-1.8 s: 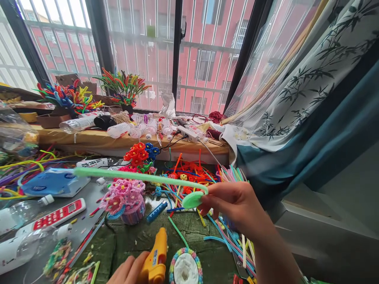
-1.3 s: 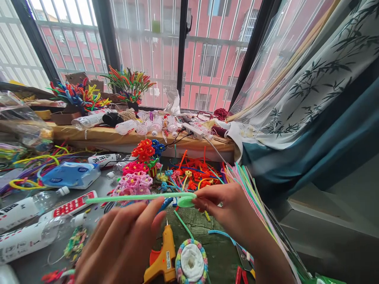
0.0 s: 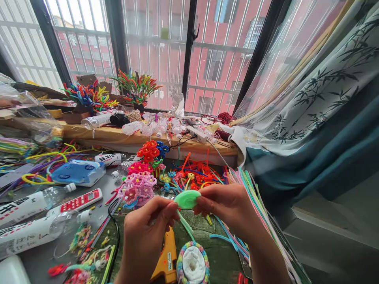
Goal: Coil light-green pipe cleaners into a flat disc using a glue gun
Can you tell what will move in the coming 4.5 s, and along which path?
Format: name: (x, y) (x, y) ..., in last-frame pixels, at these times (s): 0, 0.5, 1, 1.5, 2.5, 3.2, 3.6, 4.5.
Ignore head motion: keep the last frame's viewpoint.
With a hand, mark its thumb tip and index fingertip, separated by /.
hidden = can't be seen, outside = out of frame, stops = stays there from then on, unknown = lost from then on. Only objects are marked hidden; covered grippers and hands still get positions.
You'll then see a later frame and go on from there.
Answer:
light-green pipe cleaner coil: (188, 200) (185, 195) (187, 194) (191, 197) (189, 191) (204, 189) (203, 188) (214, 191)
left hand: (174, 203)/(176, 219) (173, 201)/(177, 208) (179, 200)/(179, 209) (187, 202)/(179, 205) (180, 199)/(182, 201) (201, 185)/(196, 197) (200, 184)/(195, 192) (196, 189)/(208, 183)
right hand: (194, 201)/(189, 204) (191, 198)/(190, 201) (193, 199)/(191, 198) (195, 199)/(194, 198) (195, 197)/(192, 199) (209, 199)/(207, 193) (206, 196)/(204, 191) (224, 197)/(220, 180)

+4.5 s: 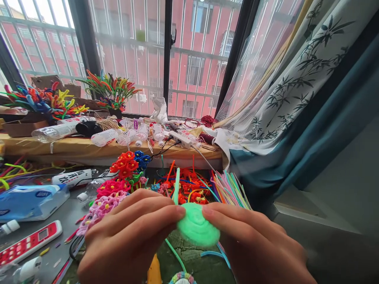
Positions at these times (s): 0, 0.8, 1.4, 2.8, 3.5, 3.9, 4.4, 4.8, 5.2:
light-green pipe cleaner coil: (197, 225) (199, 221) (206, 216) (210, 220) (212, 217) (207, 212) (210, 218) (196, 203) (194, 196)
left hand: (176, 221)/(189, 218) (167, 230)/(182, 215) (184, 246)/(199, 219) (197, 243)/(208, 222) (192, 229)/(206, 219) (181, 240)/(193, 219) (178, 239)/(192, 220) (187, 207)/(185, 213) (193, 199)/(187, 211)
right hand: (211, 228)/(203, 213) (205, 221)/(197, 215) (206, 219)/(206, 222) (212, 213)/(217, 225) (210, 216)/(211, 212) (214, 211)/(213, 216) (213, 218)/(213, 219) (200, 220)/(203, 204) (196, 205)/(195, 205)

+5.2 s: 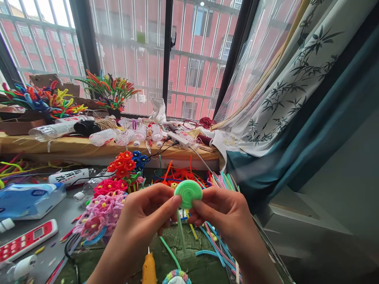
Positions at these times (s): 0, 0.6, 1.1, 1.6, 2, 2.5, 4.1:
light-green pipe cleaner coil: (188, 194) (185, 193) (190, 204) (189, 192) (187, 193) (189, 199) (188, 207)
left hand: (188, 197)/(182, 208) (185, 200)/(180, 204) (188, 206)/(185, 214) (188, 200)/(186, 200) (187, 199)/(180, 198) (187, 204)/(180, 211) (182, 204)/(180, 213)
right hand: (190, 202)/(190, 203) (189, 204)/(190, 206) (185, 213)/(190, 206) (187, 201)/(192, 196) (184, 204)/(194, 204) (187, 200)/(188, 205) (192, 207)/(189, 207)

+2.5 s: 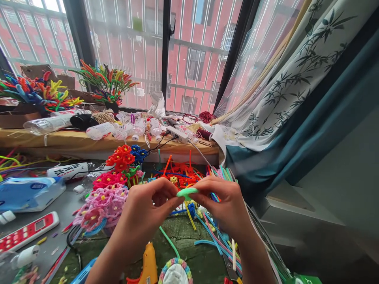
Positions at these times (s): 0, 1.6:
light-green pipe cleaner coil: (187, 192) (186, 200)
right hand: (186, 193)/(187, 198) (190, 200)/(187, 199)

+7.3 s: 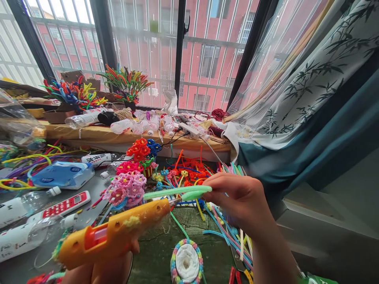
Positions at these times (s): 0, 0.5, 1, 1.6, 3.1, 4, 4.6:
light-green pipe cleaner coil: (194, 194) (196, 191) (184, 201) (183, 204) (181, 197) (178, 193) (177, 192)
right hand: (198, 194)/(198, 194) (202, 191)/(204, 194) (186, 200)/(189, 210) (187, 214)/(190, 207) (185, 204)/(191, 195) (182, 194)/(186, 193) (181, 196)/(183, 193)

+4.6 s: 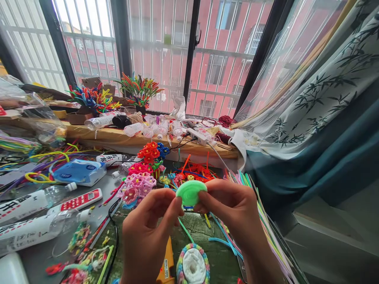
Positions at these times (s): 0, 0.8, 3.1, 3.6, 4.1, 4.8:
light-green pipe cleaner coil: (191, 192) (208, 192) hidden (218, 178) (218, 187) (213, 181)
left hand: (181, 198)/(179, 201) (210, 194)/(197, 196) unknown
right hand: (195, 196)/(196, 194) (214, 189)/(212, 193) (255, 168)/(248, 184) (235, 167)/(237, 180) (235, 170)/(229, 191) (210, 193)/(212, 189)

